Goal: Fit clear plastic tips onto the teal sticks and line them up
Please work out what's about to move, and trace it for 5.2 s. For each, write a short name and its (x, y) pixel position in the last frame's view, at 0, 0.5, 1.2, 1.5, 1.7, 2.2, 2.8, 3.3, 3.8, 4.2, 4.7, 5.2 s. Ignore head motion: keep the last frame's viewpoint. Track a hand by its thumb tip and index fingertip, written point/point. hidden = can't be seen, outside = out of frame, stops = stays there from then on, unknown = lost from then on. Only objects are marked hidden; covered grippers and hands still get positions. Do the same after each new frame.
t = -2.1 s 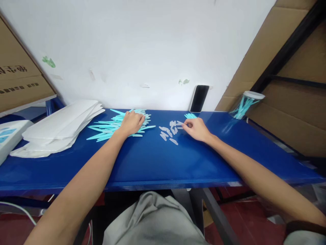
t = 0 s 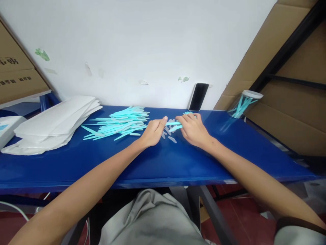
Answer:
small bunch of teal sticks: (174, 125) (176, 127) (171, 127) (174, 129) (172, 130) (172, 131) (174, 129) (198, 110) (189, 116) (189, 123) (186, 124) (185, 122)
left hand: (169, 116)/(161, 132) (169, 119)/(158, 131) (169, 116)/(160, 133) (173, 127)/(165, 138) (177, 134)/(167, 138) (175, 133)/(164, 136) (177, 131)/(167, 136) (174, 133)/(162, 138) (171, 136)/(164, 133) (170, 131)/(167, 126) (170, 131)/(167, 130) (169, 131)/(166, 132)
right hand: (181, 125)/(175, 121) (183, 123)/(173, 116) (173, 129)/(174, 131) (173, 132)/(169, 131) (174, 134)/(169, 132) (174, 133)/(169, 133) (176, 129)/(179, 133) (198, 112)/(195, 108) (191, 118)/(186, 117) (187, 121)/(183, 120) (187, 122)/(185, 123) (185, 123)/(183, 123)

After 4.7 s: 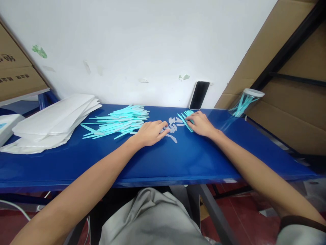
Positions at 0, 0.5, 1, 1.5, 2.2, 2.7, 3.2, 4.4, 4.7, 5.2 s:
teal stick: hidden hidden hidden hidden (146, 126) (147, 124) (149, 122) (150, 112) (151, 113) (170, 125)
left hand: (169, 130)/(167, 128) (169, 130)/(165, 130) (169, 130)/(165, 131) (168, 130)/(164, 132) (146, 122)/(144, 121) (149, 125)/(147, 124) (149, 122)/(149, 121) (149, 113)/(151, 113) (150, 113)/(151, 113) (164, 130)/(168, 127)
right hand: (187, 121)/(185, 121) (185, 122)/(183, 121) (185, 123)/(184, 121) (186, 122)/(185, 122) (186, 122)/(188, 126) (192, 118)/(193, 120) (186, 120)/(185, 120) (185, 120)/(184, 120) (184, 120)/(184, 119) (178, 123)/(176, 113)

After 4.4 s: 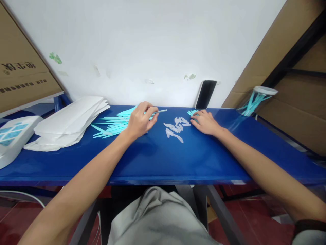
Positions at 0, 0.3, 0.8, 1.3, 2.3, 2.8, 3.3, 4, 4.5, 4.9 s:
teal stick: (157, 112) (158, 113) (177, 124) (180, 123) (199, 115) hidden hidden hidden hidden hidden
left hand: (156, 113)/(157, 113) (157, 113)/(158, 113) (171, 130)/(175, 126) (173, 126)/(172, 125) (166, 127)/(171, 124) (163, 125)/(153, 134) (158, 119)/(153, 123) (141, 114)/(139, 118) (142, 115)/(141, 118) (146, 126)/(140, 126)
right hand: (191, 120)/(190, 120) (191, 120)/(190, 119) (185, 123)/(182, 112) (185, 122)/(181, 120) (202, 117)/(199, 113) (198, 118)/(198, 119) (196, 118)/(195, 119) (192, 120)/(192, 119) (191, 120)/(192, 119) (192, 119)/(191, 117)

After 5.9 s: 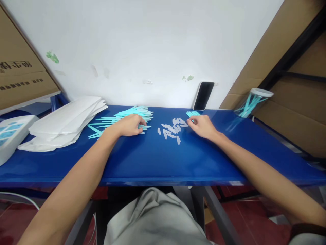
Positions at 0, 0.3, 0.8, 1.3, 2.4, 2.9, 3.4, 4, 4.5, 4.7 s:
bunch of teal sticks: hidden hidden hidden (145, 124) (135, 94) (171, 126) (178, 117) (178, 121) stops
left hand: (140, 130)/(145, 127) (139, 129)/(145, 126) (147, 125)/(149, 125) (152, 126)/(154, 124) (142, 94)/(138, 94) (166, 104)/(162, 110) (161, 106)/(163, 121) (171, 111)/(164, 124) (172, 115)/(169, 120) (172, 113)/(169, 119)
right hand: (189, 120)/(187, 125) (188, 121)/(187, 126) (186, 122)/(184, 126) (185, 123)/(182, 125) (181, 124)/(176, 125) (172, 125)/(164, 124) (180, 120)/(174, 127) (179, 123)/(183, 132) stops

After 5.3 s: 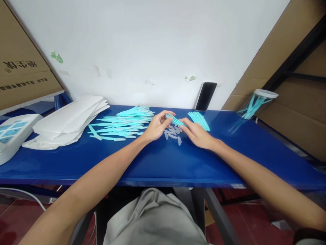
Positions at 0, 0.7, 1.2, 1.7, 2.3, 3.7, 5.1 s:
bunch of teal sticks: (177, 122) (176, 122) (176, 122) (176, 124) (181, 123) (200, 119) (199, 120)
left hand: (176, 118)/(175, 116) (171, 113)/(166, 124) (171, 112)/(167, 124) (175, 116)/(164, 126) (176, 116)/(168, 126) (170, 116)/(160, 125) (170, 116)/(160, 126)
right hand: (180, 126)/(176, 125) (180, 127)/(175, 124) (180, 126)/(177, 125) (179, 126)/(182, 132) (186, 122)/(188, 128) (202, 116)/(201, 114) (198, 115)/(198, 117)

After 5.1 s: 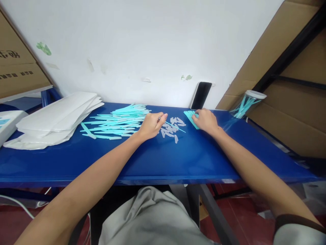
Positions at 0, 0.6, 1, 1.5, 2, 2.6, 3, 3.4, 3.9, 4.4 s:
teal stick: (176, 127) (175, 119) (189, 108) (180, 122) (188, 115) (205, 103) (201, 112) (198, 116) stops
clear plastic tip: hidden hidden hidden (172, 122) (179, 112) (157, 113) hidden hidden hidden hidden
left hand: (168, 114)/(157, 124) (166, 107)/(159, 121) (171, 119)/(163, 126) (169, 119)/(165, 125) (164, 114)/(159, 122) (160, 111)/(156, 119) (167, 121)/(163, 124) (167, 118)/(161, 126) stops
right hand: (194, 114)/(194, 116) (180, 122)/(177, 122) (193, 111)/(188, 112) (183, 122)/(181, 125) (193, 115)/(191, 118) (208, 107)/(204, 107) (203, 115)/(199, 112) (200, 119)/(197, 113) (199, 118)/(196, 114) (203, 117)/(200, 114)

